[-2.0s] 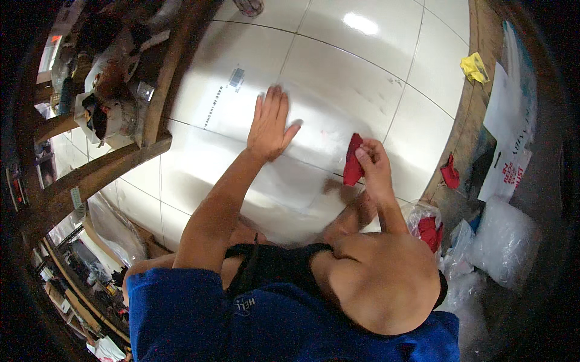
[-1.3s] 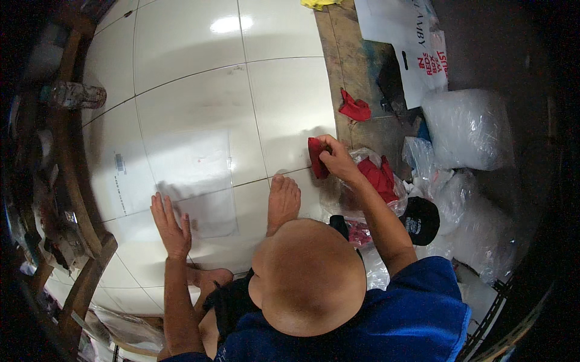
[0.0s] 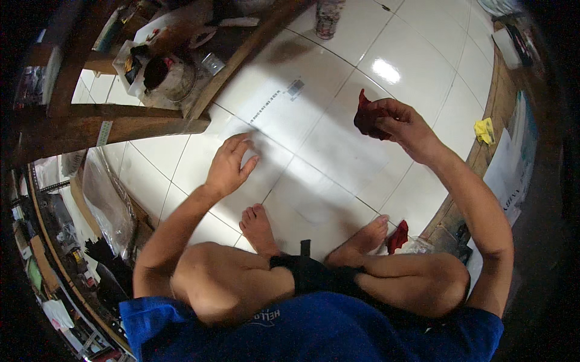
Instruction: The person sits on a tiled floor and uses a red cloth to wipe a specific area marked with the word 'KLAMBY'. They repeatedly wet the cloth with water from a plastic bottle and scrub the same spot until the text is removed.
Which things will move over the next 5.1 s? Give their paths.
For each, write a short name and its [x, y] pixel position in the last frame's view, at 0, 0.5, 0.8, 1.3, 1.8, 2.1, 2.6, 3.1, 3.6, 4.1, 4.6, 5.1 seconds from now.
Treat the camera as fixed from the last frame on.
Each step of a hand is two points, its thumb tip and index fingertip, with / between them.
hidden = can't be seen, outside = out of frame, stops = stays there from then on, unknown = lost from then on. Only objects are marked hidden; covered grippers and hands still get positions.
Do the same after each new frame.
red cloth: [398, 237] [398, 237] [398, 237] [398, 237] [398, 237] [398, 237] [398, 237] [398, 237] [398, 237] [398, 237] [401, 229] [430, 211]
red cloth: [372, 118] [282, 123] [259, 143] [235, 150] [242, 142] [283, 103] [281, 106] [266, 130] [261, 126] [452, 178] [468, 204] [468, 204]
left hand: [256, 159]/[250, 138] [259, 171]/[233, 145] [255, 184]/[224, 156] [253, 191]/[221, 160] [253, 192]/[219, 160] unknown
right hand: [376, 123]/[367, 108] [279, 131]/[291, 124] [254, 150]/[260, 141] [241, 160]/[239, 156] [248, 141]/[250, 141] [280, 109]/[280, 107] [279, 111]/[279, 109] [258, 134]/[263, 126] [265, 129]/[265, 127] [451, 171]/[452, 173] [389, 236]/[400, 226] [426, 199]/[427, 190]

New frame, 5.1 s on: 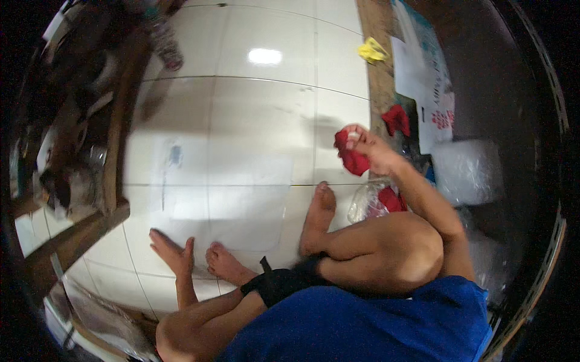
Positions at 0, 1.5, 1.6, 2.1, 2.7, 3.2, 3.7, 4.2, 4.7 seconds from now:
red cloth: [352, 154] [169, 187] [173, 148] [163, 202] [158, 204] [155, 227] [150, 174] [158, 132] [151, 170]
left hand: [188, 239]/[153, 232] [201, 239]/[158, 231] stops
right hand: [345, 145]/[341, 137] [182, 193]/[178, 191] [186, 154]/[184, 152] [177, 204]/[172, 201] [172, 208]/[169, 204] [165, 224]/[161, 221] [165, 183]/[161, 180] [169, 138]/[166, 135] [162, 176]/[159, 172]

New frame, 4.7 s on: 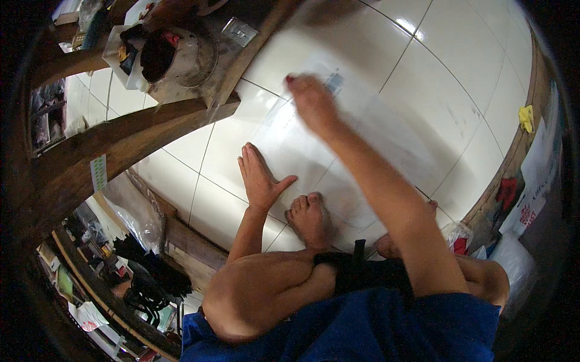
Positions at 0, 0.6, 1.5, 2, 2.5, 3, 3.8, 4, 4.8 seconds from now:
red cloth: [290, 81] [259, 117] [306, 98] [309, 131] [304, 156] [300, 167] [330, 75] [334, 67] [258, 155]
left hand: [295, 179]/[249, 147] [295, 177]/[248, 147] [295, 183]/[247, 151] [285, 172]/[243, 145] [294, 166]/[286, 145] [291, 172]/[287, 158] [290, 180]/[249, 147] stops
right hand: [294, 93]/[292, 86] [264, 129]/[262, 124] [310, 114]/[308, 109] [315, 120]/[303, 112] [298, 151]/[297, 130] [296, 172]/[295, 153] [333, 87]/[334, 84] [336, 84]/[334, 79] [272, 155]/[266, 153]

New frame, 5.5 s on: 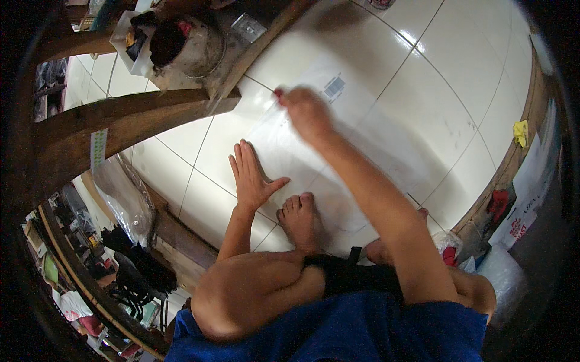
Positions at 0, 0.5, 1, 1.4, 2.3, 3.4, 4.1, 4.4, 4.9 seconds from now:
red cloth: [279, 94] [288, 134] [297, 148] [299, 154] [441, 46] [454, 66] [449, 72] [447, 72] [487, 65]
plastic bottle with teal cap: [381, 4] [381, 4] [381, 4] [381, 4] [381, 4] outside outside outside [435, 3]
left hand: [284, 181]/[245, 145] [298, 147]/[286, 120] [289, 150]/[288, 129] [281, 140]/[279, 131] outside [395, 19]/[443, 5] [418, 15]/[462, 15] [415, 16]/[463, 16] [435, 30]/outside
right hand: [287, 106]/[288, 105] [299, 135]/[296, 131] [303, 139]/[307, 119] [306, 155]/[298, 140] [451, 43]/[438, 33] [460, 65]/[453, 48] [458, 70]/[450, 52] [456, 71]/[449, 53] [499, 69]/[489, 50]

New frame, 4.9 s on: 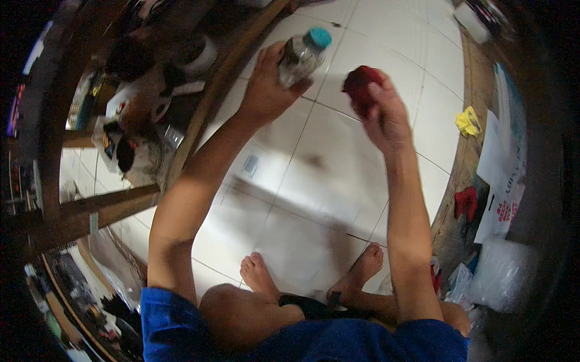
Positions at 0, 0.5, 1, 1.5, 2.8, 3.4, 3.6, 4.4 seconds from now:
red cloth: [362, 89] [327, 143] [280, 185] [224, 237] [210, 232] [208, 219] [242, 142] [231, 154]
left hand: [308, 84]/[292, 46] [323, 74]/[301, 41] [231, 198]/[206, 173] [241, 240]/[204, 219] stops
right hand: [372, 86]/[363, 71] [333, 137]/[331, 126] [272, 191]/[275, 183] [231, 239]/[229, 233] [215, 222]/[215, 219] [215, 213]/[215, 210] [242, 148]/[243, 145] [231, 162]/[232, 158]

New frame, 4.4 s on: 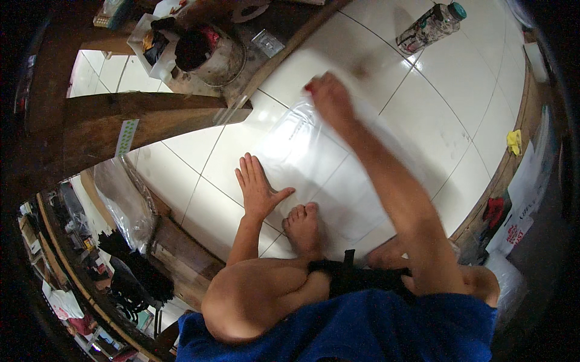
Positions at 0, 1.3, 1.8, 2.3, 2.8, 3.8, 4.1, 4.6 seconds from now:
red cloth: [310, 87] [340, 87] [333, 77] [248, 169] [302, 90] [286, 161] [288, 142] [437, 159]
right hand: [309, 96]/[310, 92] [338, 83]/[337, 81] [325, 75]/[327, 73] [255, 169]/[254, 163] [303, 97]/[302, 92] [291, 167]/[290, 159] [293, 147]/[292, 144] [434, 163]/[433, 156]

